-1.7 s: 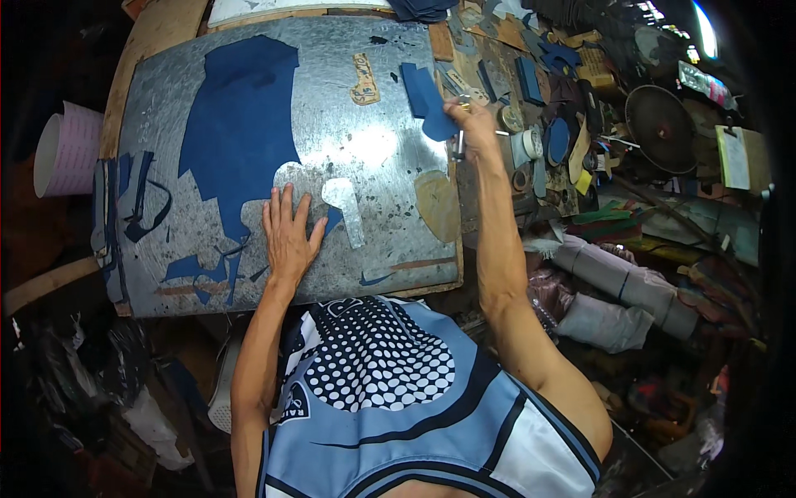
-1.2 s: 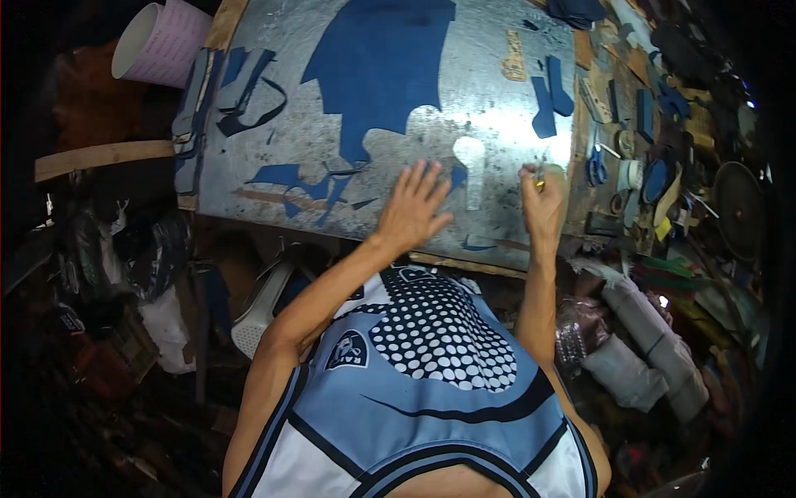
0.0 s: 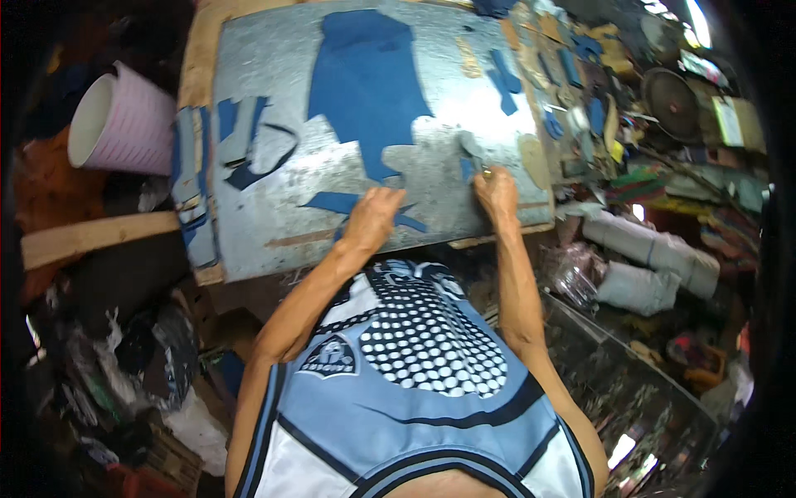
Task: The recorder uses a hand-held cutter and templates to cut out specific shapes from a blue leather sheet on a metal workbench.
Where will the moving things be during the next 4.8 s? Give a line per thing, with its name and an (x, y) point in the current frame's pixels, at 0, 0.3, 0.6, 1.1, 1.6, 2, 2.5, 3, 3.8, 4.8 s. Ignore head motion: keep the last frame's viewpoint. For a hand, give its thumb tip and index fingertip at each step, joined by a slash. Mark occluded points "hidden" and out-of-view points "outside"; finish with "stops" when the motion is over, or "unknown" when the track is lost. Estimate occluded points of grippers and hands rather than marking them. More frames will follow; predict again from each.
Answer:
sock-shaped metal template: (473, 153) (475, 150) (489, 161) (485, 165) (490, 159) (491, 155) (490, 157) (384, 255) (438, 149) (425, 149)
hand-held cutter: (486, 174) (487, 173) (502, 189) (496, 191) (502, 190) (502, 186) (507, 195) (415, 226) (467, 164) (445, 168)
bunch of blue leather offcuts: (354, 208) (350, 213) (369, 241) hidden hidden hidden hidden hidden hidden hidden
left hand: (388, 210)/(400, 192) (376, 214)/(389, 199) (396, 253)/(402, 240) (467, 191)/(460, 165) (406, 248)/(390, 222) (383, 261)/(380, 250) (203, 168)/(204, 136) (368, 257)/(373, 249) (395, 159)/(396, 140) (419, 166)/(414, 132)
right hand: (478, 175)/(486, 174) (482, 170)/(486, 173) (495, 167)/(492, 172) (489, 170)/(487, 171) (494, 169)/(492, 166) (496, 166)/(497, 163) (497, 182)/(496, 172) (409, 234)/(401, 214) (453, 164)/(451, 165) (440, 169)/(439, 154)

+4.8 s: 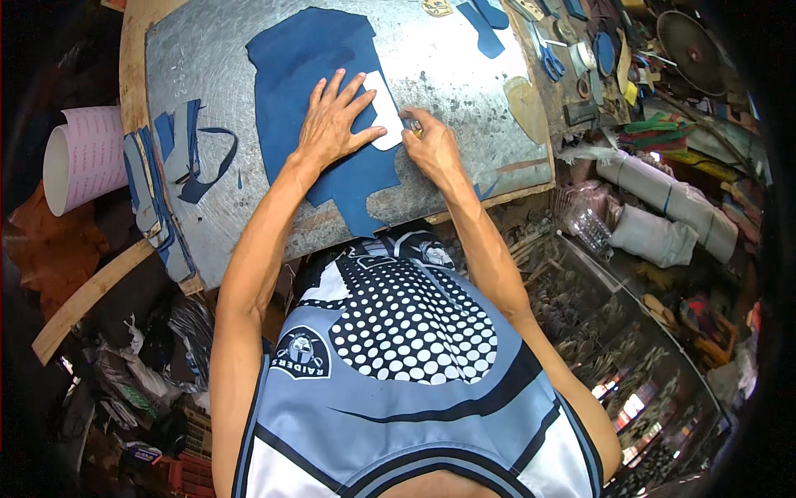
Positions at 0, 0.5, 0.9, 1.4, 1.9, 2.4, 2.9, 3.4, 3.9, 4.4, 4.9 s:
hand-held cutter: (415, 128) (413, 125) (404, 132) (425, 139) (410, 145) (404, 142) (403, 143) (470, 119) (388, 98) stops
left hand: (383, 131)/(373, 92) (382, 127)/(377, 93) (372, 129)/(371, 95) (371, 131)/(371, 97) (372, 134)/(371, 97) (372, 136)/(371, 100) (373, 135)/(374, 101) (377, 129)/(378, 99) (467, 81)/(424, 86) (461, 104)/(432, 85) (463, 106)/(435, 87)
right hand: (409, 132)/(408, 112) (410, 134)/(408, 118) (404, 142)/(400, 125) (419, 144)/(413, 127) (407, 150)/(402, 130) (408, 151)/(400, 132) (408, 150)/(400, 131) (462, 124)/(458, 119) (392, 112)/(390, 96) (383, 100)/(386, 87) (385, 108)/(385, 94)

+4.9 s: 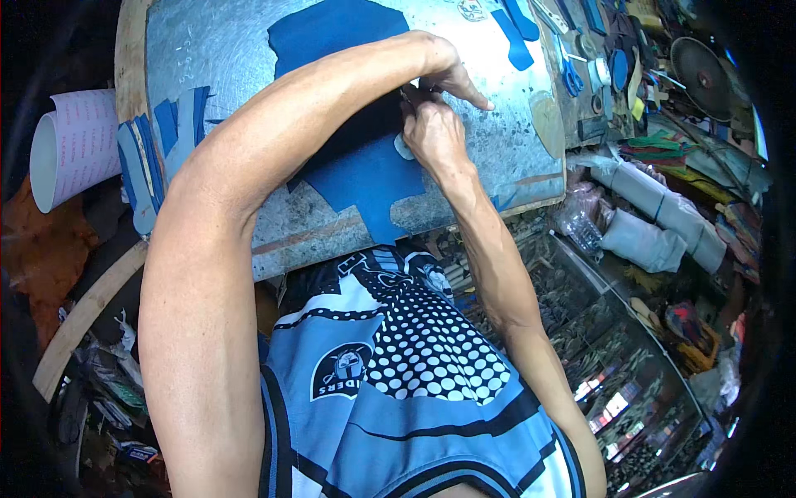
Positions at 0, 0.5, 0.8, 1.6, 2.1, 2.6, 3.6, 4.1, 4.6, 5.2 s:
hand-held cutter: (408, 105) (411, 124) (416, 137) (406, 140) (401, 156) (411, 171) (421, 165) (428, 157) (430, 153) (451, 109)
left hand: (490, 118)/(457, 91) (478, 110)/(437, 90) (444, 100)/(407, 100) (396, 121)/(413, 113) (397, 120)/(415, 112) (399, 120)/(411, 112) (396, 129)/(407, 97) (398, 133)/(406, 104) (402, 140)/(405, 103) (407, 144)/(407, 106)
right hand: (408, 110)/(408, 95) (415, 134)/(418, 115) (420, 147)/(422, 130) (403, 149)/(409, 144) (397, 166)/(409, 152) (408, 176)/(412, 155) (434, 177)/(424, 158) (444, 162)/(428, 151) (449, 152)/(429, 145) (455, 121)/(455, 101)

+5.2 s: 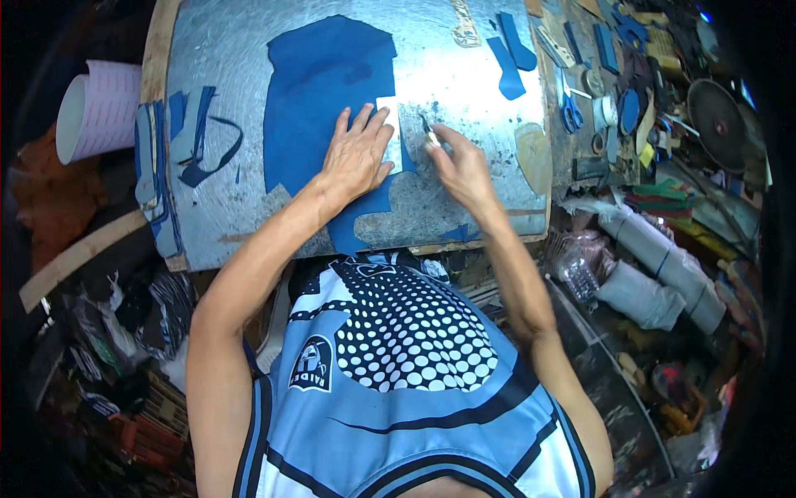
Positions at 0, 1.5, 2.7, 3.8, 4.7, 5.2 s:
sock-shaped metal template: (391, 134) (391, 134) (388, 134) (407, 197) (432, 162) (429, 175)
hand-held cutter: (430, 133) (399, 97) (412, 156) (543, 62) (474, 179) (467, 194)
sock-shaped blue leather cutout: hidden hidden hidden (518, 60) (498, 71) (498, 71)
left hand: (386, 164)/(389, 127) (391, 164)/(389, 129) (371, 190)/(369, 154) (379, 180)/(366, 134) (247, 218)/(221, 194) (291, 200)/(275, 169)
right hand: (432, 145)/(436, 126) (403, 99)/(397, 90) (390, 160)/(407, 144) (539, 68)/(538, 63) (455, 175)/(453, 167) (448, 197)/(460, 180)

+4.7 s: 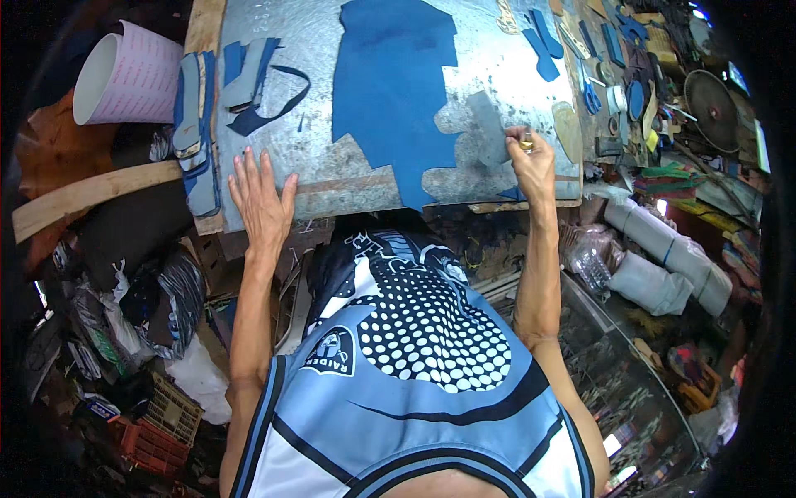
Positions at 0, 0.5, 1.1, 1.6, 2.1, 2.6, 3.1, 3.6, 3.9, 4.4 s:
large blue leather sheet: (393, 90) (393, 90) (393, 90) (393, 90) (393, 88) (379, 84) (378, 83) (373, 90) (378, 85) (385, 99)
sock-shaped metal template: (486, 128) (485, 139) (471, 127) (468, 134) (479, 140) (470, 163) (473, 163) (461, 150) (459, 162) (452, 160)
hand-held cutter: (526, 142) (521, 155) (506, 141) (502, 144) (516, 150) (507, 172) (511, 175) (499, 158) (492, 158) (485, 158)
left hand: (298, 178)/(270, 151) (350, 158)/(335, 126) (351, 162)/(335, 126) (351, 158)/(334, 125) (335, 99)/(310, 86) (335, 81)/(329, 71) (326, 86)/(316, 74) (326, 128)/(311, 102) (324, 120)/(311, 91) (326, 138)/(315, 110)
right hand: (510, 138)/(507, 132) (506, 156)/(512, 144) (491, 142)/(488, 136) (483, 140)/(481, 136) (501, 148)/(495, 144) (500, 172)/(498, 159) (500, 172)/(497, 162) (486, 158)/(482, 152) (492, 158)/(487, 143) (486, 162)/(484, 146)

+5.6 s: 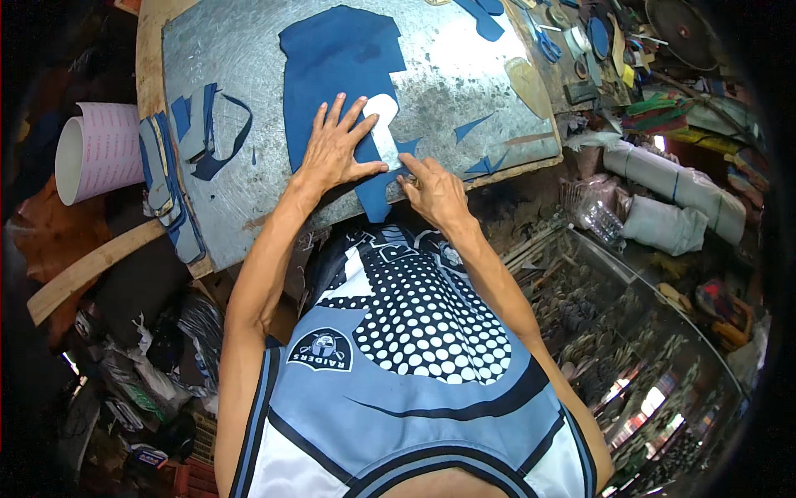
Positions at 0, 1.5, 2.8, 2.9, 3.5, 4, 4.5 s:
sock-shaped metal template: (383, 128) (374, 137) (380, 137) (384, 136) (405, 109) stops
hand-held cutter: (408, 178) hidden (451, 157) (468, 157) (397, 124) (399, 122) (408, 136)
left hand: (382, 171)/(376, 117) (373, 174)/(367, 126) (378, 166)/(374, 125) (382, 162)/(378, 126) (465, 124)/(426, 110) (468, 113)/(443, 108) (402, 113)/(419, 96)

